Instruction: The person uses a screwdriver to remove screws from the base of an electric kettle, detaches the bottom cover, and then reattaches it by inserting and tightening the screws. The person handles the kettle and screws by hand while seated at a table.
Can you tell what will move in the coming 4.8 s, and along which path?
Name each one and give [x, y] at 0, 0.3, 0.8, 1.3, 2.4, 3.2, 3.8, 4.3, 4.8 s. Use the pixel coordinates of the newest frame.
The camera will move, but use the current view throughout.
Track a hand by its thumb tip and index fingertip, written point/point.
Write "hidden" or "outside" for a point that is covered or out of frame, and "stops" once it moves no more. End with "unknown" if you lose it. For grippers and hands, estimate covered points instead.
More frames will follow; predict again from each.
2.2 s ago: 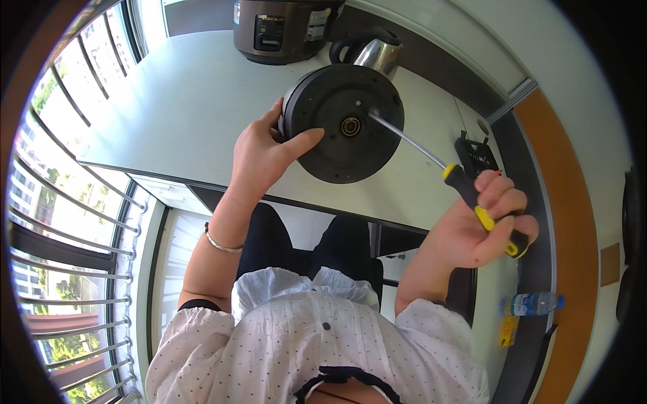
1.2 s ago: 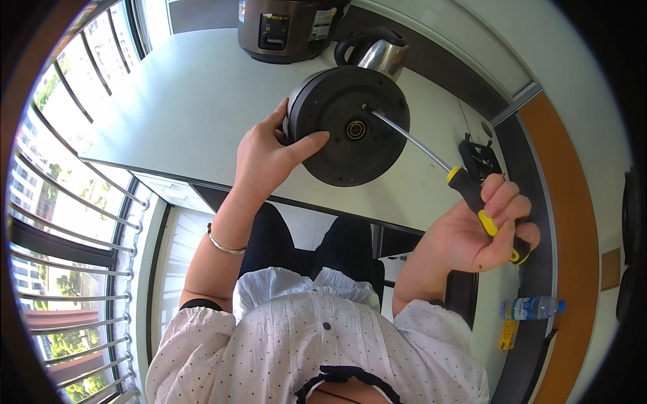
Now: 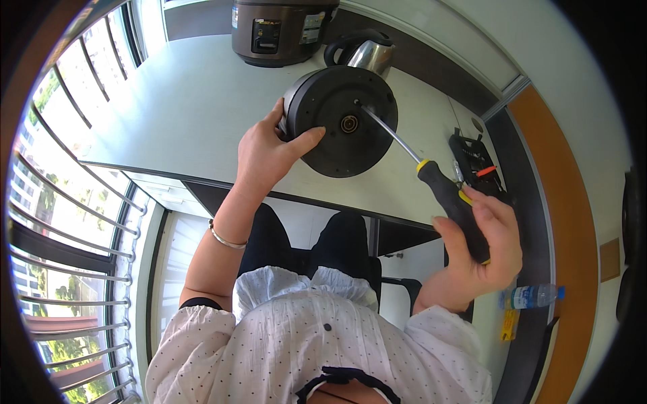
steel electric kettle with black base: [340, 120] [339, 123] [335, 129] stops
black and yellow screwdriver: [428, 171] [430, 180] [410, 199] [404, 213] [416, 212] [406, 216] [404, 218] [398, 219] [391, 217]
left hand: [321, 135]/[279, 110] [325, 140]/[280, 109] [325, 152]/[285, 109] [321, 158]/[290, 110] [327, 162]/[296, 110] [327, 162]/[294, 109] [327, 161]/[296, 109] [322, 158]/[289, 109] [319, 157]/[287, 110]
right hand: [431, 215]/[476, 203] [442, 220]/[474, 208] [422, 222]/[424, 220] [409, 232]/[410, 230] [416, 229]/[422, 219] [405, 233]/[402, 226] [414, 220]/[396, 225] [411, 220]/[387, 226] [397, 222]/[382, 220]

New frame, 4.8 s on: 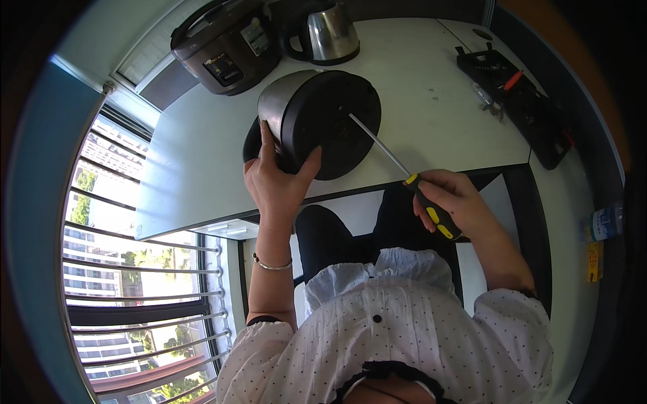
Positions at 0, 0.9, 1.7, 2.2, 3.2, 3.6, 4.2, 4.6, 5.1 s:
black and yellow screwdriver: [413, 182] [439, 147] [452, 140] [453, 135] [449, 151] [450, 151] [444, 150] [431, 169] [429, 163]
left hand: [314, 154]/[263, 127] [320, 151]/[266, 125] stops
right hand: [421, 184]/[407, 187] [447, 160]/[445, 134] [467, 158]/[465, 138] [458, 149]/[460, 128] [450, 155]/[452, 156] [442, 165]/[445, 156] [442, 142]/[436, 154] [429, 150]/[422, 176] [418, 167]/[425, 168]

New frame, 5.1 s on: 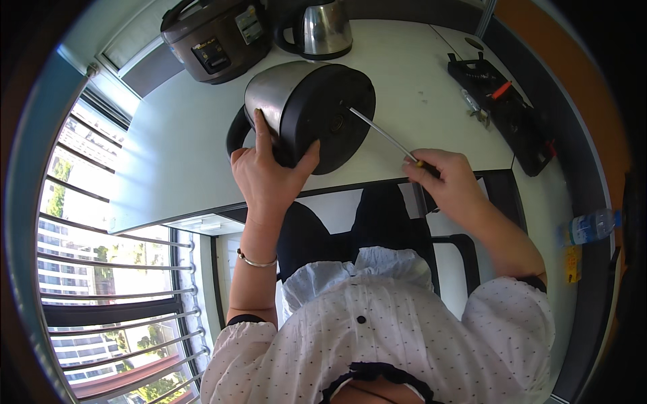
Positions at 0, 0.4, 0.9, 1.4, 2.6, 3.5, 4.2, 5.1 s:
steel electric kettle with black base: [309, 114] [310, 114] [311, 115] [307, 115] [291, 116] [295, 112] [291, 113] [299, 116]
black and yellow screwdriver: [419, 164] [416, 176] [410, 194] [426, 166] [444, 99] [452, 107] stops
left hand: [312, 147]/[257, 111] [311, 146]/[256, 111] [309, 147]/[256, 112] [291, 142]/[244, 115] [275, 151]/[236, 127] [280, 144]/[239, 123] [270, 140]/[253, 130] [278, 151]/[241, 129]
right hand: [407, 167]/[413, 168] [415, 159]/[406, 179] [406, 176]/[399, 198] [423, 170]/[423, 163] [446, 107]/[450, 104] [427, 102]/[425, 99] [340, 122]/[344, 118] [334, 115]/[338, 112]

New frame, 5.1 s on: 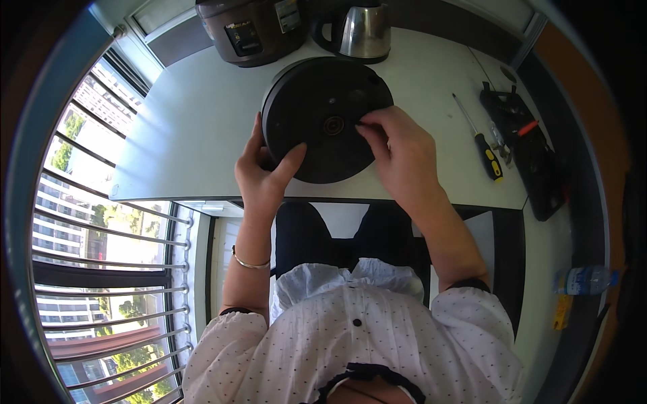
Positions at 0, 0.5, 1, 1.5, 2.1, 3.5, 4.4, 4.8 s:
black and yellow screwdriver: [479, 137] [479, 137] [479, 137] [479, 137] [479, 137] [444, 201] [436, 200] [436, 203]
right hand: [364, 127]/[369, 125] [368, 131]/[371, 123] [364, 143]/[364, 128] [367, 143]/[363, 127] [374, 147]/[364, 129] [450, 227]/[459, 205] [443, 225]/[451, 204] [442, 229]/[451, 208]

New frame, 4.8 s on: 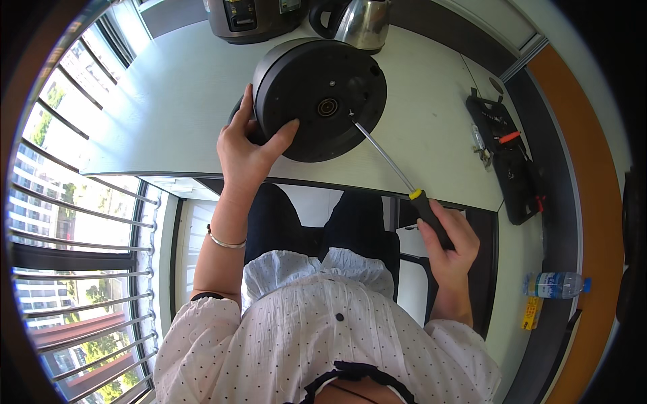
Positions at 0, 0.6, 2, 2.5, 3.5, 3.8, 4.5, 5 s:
steel electric kettle with black base: [319, 100] [319, 99] [306, 81] [308, 94] [309, 95] [308, 93] [302, 81] [303, 81]
black and yellow screwdriver: [418, 196] [414, 191] [448, 147] [436, 146] [429, 139] stops
small silver screw: [351, 113] [351, 113] hidden [402, 103] [390, 101] [390, 101] hidden hidden
left hand: [291, 127]/[251, 89] [290, 125]/[250, 91] [271, 98]/[257, 89] [277, 116]/[252, 91] [278, 119]/[249, 91] [278, 116]/[258, 94] [268, 98]/[257, 99] [269, 96]/[260, 95]
right hand: [422, 222]/[433, 202] [422, 216]/[426, 194] [453, 167]/[451, 156] [439, 166]/[444, 151] [397, 103]/[393, 100] [399, 101]/[393, 97] [390, 102]/[387, 100] [396, 109]/[391, 105]

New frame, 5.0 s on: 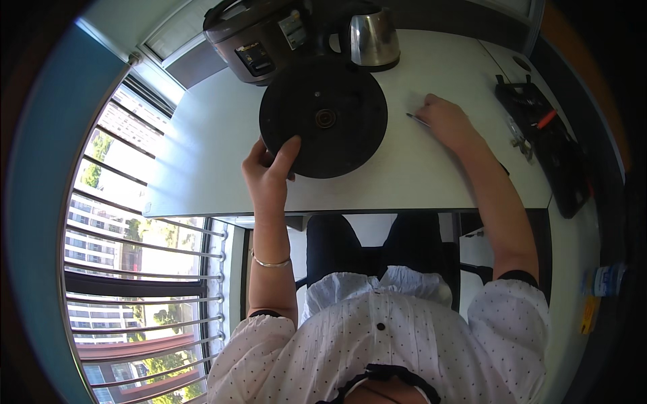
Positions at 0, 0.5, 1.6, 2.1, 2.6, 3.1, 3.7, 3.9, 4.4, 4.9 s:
black and yellow screwdriver: [460, 142] [460, 142] [460, 142] [460, 142] [460, 142] [460, 142] [463, 146] [466, 147] [463, 184] [436, 192]
small silver screw: hidden hidden [354, 124] [345, 124] [345, 127] [342, 126] stops
left hand: [295, 140]/[289, 138] [301, 143]/[285, 130] [310, 148]/[277, 128] [315, 152]/[280, 129] [316, 151]/[280, 130] [313, 149]/[280, 128] [306, 145]/[277, 126] [308, 146]/[277, 126] [309, 154]/[271, 132] [313, 156]/[272, 132]
right hand: [427, 118]/[421, 116] [437, 115]/[433, 112] [372, 124]/[372, 117] [368, 124]/[369, 119] [370, 127]/[369, 120] [371, 135]/[368, 124] [468, 155]/[465, 134] [475, 160]/[471, 137] [471, 198]/[468, 170] [447, 203]/[441, 176]

